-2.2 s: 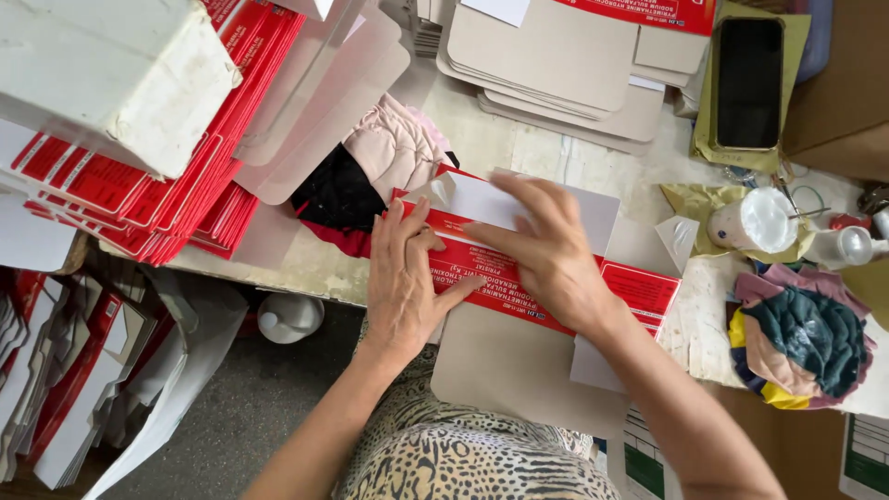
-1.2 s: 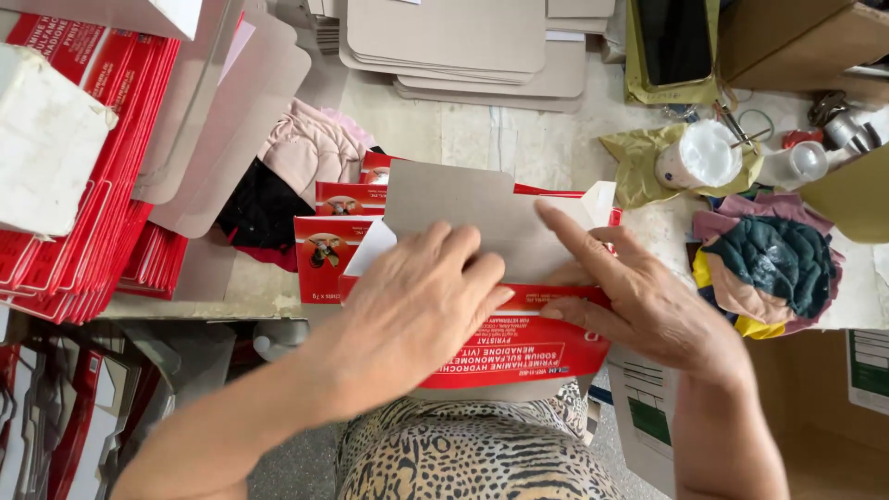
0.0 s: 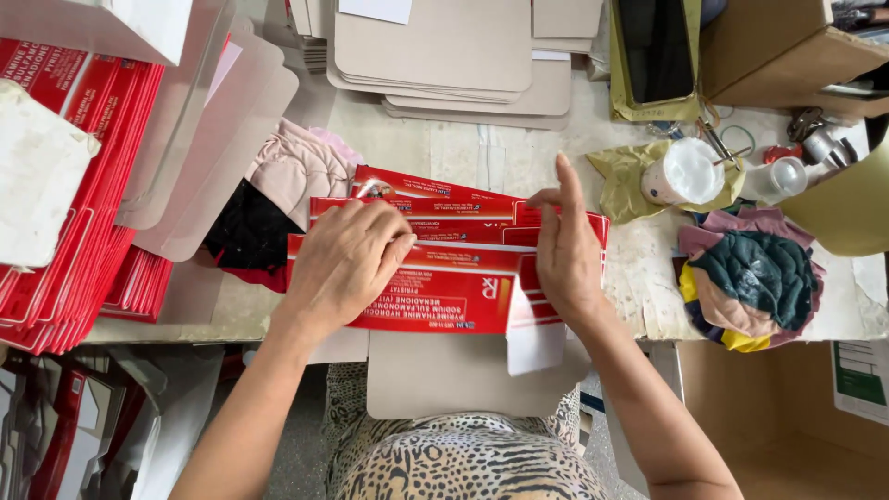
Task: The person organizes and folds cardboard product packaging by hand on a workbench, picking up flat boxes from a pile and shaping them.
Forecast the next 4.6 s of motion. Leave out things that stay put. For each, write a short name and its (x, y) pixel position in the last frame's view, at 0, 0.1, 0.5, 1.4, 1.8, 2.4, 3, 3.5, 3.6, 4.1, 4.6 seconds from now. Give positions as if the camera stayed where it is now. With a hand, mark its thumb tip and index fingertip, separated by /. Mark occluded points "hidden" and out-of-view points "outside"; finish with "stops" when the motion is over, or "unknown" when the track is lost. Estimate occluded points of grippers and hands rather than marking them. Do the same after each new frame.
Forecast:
red and white cardboard box: (456, 299) (450, 296) (435, 292) (415, 293) (293, 274) stops
red and white cardboard box: (438, 35) (438, 35) (438, 35) (436, 7) (427, 236) (533, 292) (438, 306) (442, 281) (446, 281) (487, 289) (483, 294)
left hand: (413, 242)/(402, 234) (423, 248)/(409, 199) (457, 261)/(424, 180) (451, 265)/(418, 185) (385, 239)/(406, 225) (407, 214)/(391, 151) (365, 235)/(386, 207) (347, 235)/(321, 168) (353, 240)/(316, 170) (426, 299)/(350, 221) (426, 301)/(356, 222)
right hand: (550, 211)/(567, 160) (535, 206)/(532, 162) (494, 164)/(511, 84) (384, 32)/outside (545, 178)/(624, 70) unknown

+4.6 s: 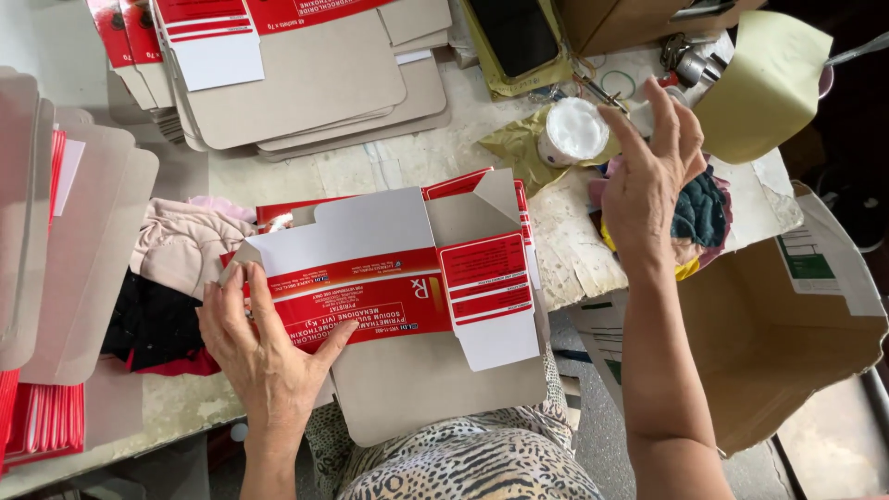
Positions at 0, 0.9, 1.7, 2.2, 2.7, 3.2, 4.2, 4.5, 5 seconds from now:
red and white cardboard box: (396, 306) (394, 308) (382, 301) (371, 302) (418, 310) (425, 321) (413, 341) (373, 329) (403, 347)
left hand: (358, 323)/(254, 270) (353, 325)/(252, 275) (342, 315)/(260, 298) (335, 324)/(245, 306) (341, 222)/(340, 163) (375, 363)/(355, 360) (363, 322)/(347, 322) (298, 302)/(297, 298) (376, 374)/(351, 352)
right hand: (630, 157)/(594, 127) (533, 194)/(500, 187) (293, 257)/(219, 249) (421, 220)/(424, 176) (520, 238)/(599, 185) (436, 304)/(399, 199) (491, 216)/(476, 128) (449, 213)/(446, 156) (445, 316)/(377, 207)

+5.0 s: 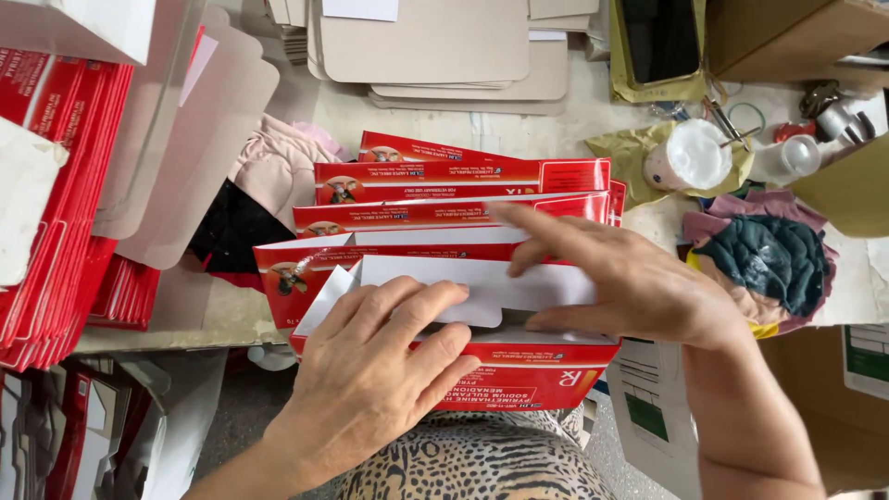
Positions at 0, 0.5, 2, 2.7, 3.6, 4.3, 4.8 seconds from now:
red and white cardboard box: (465, 340) (468, 340) (431, 318) (435, 285) (277, 277) stops
red and white cardboard box: (433, 33) (433, 33) (433, 33) (433, 33) (396, 170) (472, 275) (523, 316)
left hand: (469, 363)/(452, 335) (476, 360)/(470, 326) (390, 272)/(384, 265) (434, 239)/(418, 174) (418, 251)/(400, 204) (338, 206)/(348, 171) (354, 226)/(353, 176)
right hand: (535, 323)/(506, 199) (521, 270)/(473, 167) (551, 256)/(544, 205) (473, 163)/(498, 85) (375, 203)/(274, 151) (668, 177)/(767, 96) (663, 244)/(727, 170)

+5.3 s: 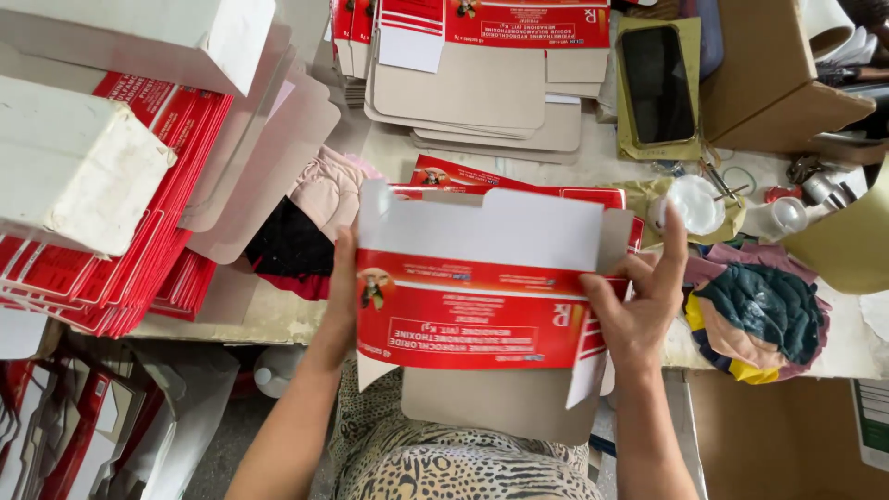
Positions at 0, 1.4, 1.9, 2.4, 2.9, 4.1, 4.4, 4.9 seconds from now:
red and white cardboard box: (479, 317) (476, 305) (489, 305) (490, 303) (490, 301) (498, 297) (497, 296) (481, 300)
left hand: (357, 229)/(391, 216) (447, 303)/(393, 228) (444, 302)/(390, 229) (447, 302)/(391, 229) (446, 300)/(390, 229) (445, 299)/(389, 228) (447, 297)/(392, 228) (444, 291)/(391, 252)
right hand: (578, 273)/(667, 210) (555, 266)/(602, 217) (710, 287)/(699, 250) (712, 264)/(696, 226) (723, 248)/(703, 221) (654, 246)/(633, 227) (661, 251)/(655, 242) (443, 229)/(392, 203)

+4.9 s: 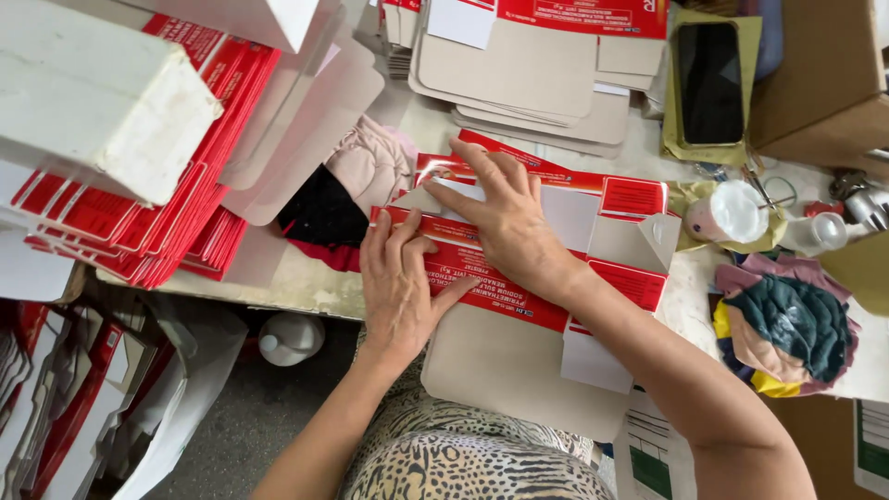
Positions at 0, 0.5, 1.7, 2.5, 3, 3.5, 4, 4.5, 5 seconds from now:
red and white cardboard box: (514, 292) (511, 301) (556, 331) (495, 298) (492, 283) (479, 280) (364, 246) stops
red and white cardboard box: (528, 49) (528, 49) (528, 49) (528, 49) (528, 49) (537, 36) (514, 243) (551, 287) (573, 312)
left hand: (473, 282)/(425, 239) (487, 295)/(481, 240) (580, 340)/(553, 331) (471, 247)/(452, 244) (514, 276)/(507, 198) (515, 284)/(507, 205) (507, 265)/(494, 195) (426, 206)/(422, 155) (436, 213)/(444, 172)
right hand: (479, 219)/(432, 190) (605, 271)/(656, 226) (540, 265)/(520, 161) (578, 228)/(594, 182) (538, 181)/(557, 115) (466, 44)/outside (473, 266)/(402, 230) (710, 239)/(831, 159) (672, 292)/(756, 222)

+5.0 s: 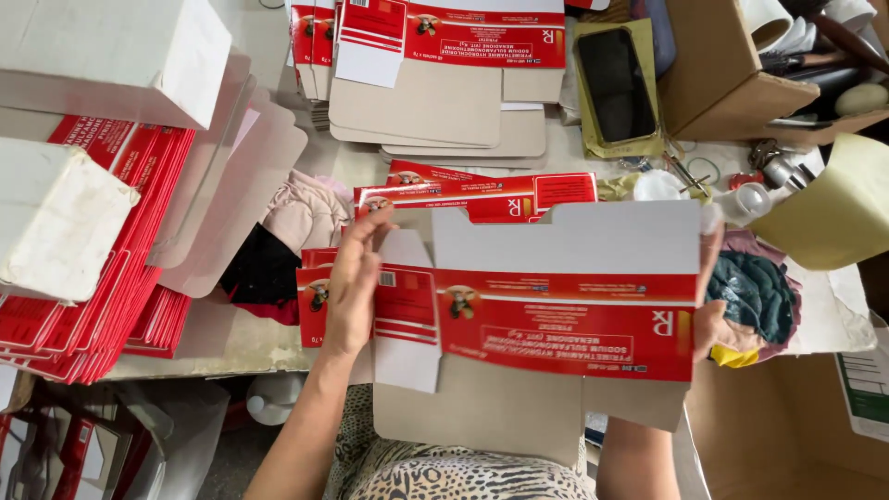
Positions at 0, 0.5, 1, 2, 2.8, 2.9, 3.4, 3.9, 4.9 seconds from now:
red and white cardboard box: (535, 331) (456, 330) (457, 318) (479, 318) (471, 313) (472, 313) (460, 313) (496, 336) (511, 358)
left hand: (382, 257)/(386, 214) (313, 271)/(351, 251) (402, 305)/(350, 248) (433, 317)/(367, 256) (429, 312)/(363, 273) (430, 312)/(368, 276) (426, 315)/(363, 280) (465, 259)/(502, 207) (519, 348)/(487, 344)
right hand: (620, 300)/(686, 219) (533, 289)/(616, 219) (523, 286)/(584, 226) (666, 232)/(674, 195) (618, 217)/(614, 208) (514, 236)/(493, 212) (466, 263)/(418, 253) (606, 289)/(683, 247) (494, 279)/(438, 201)

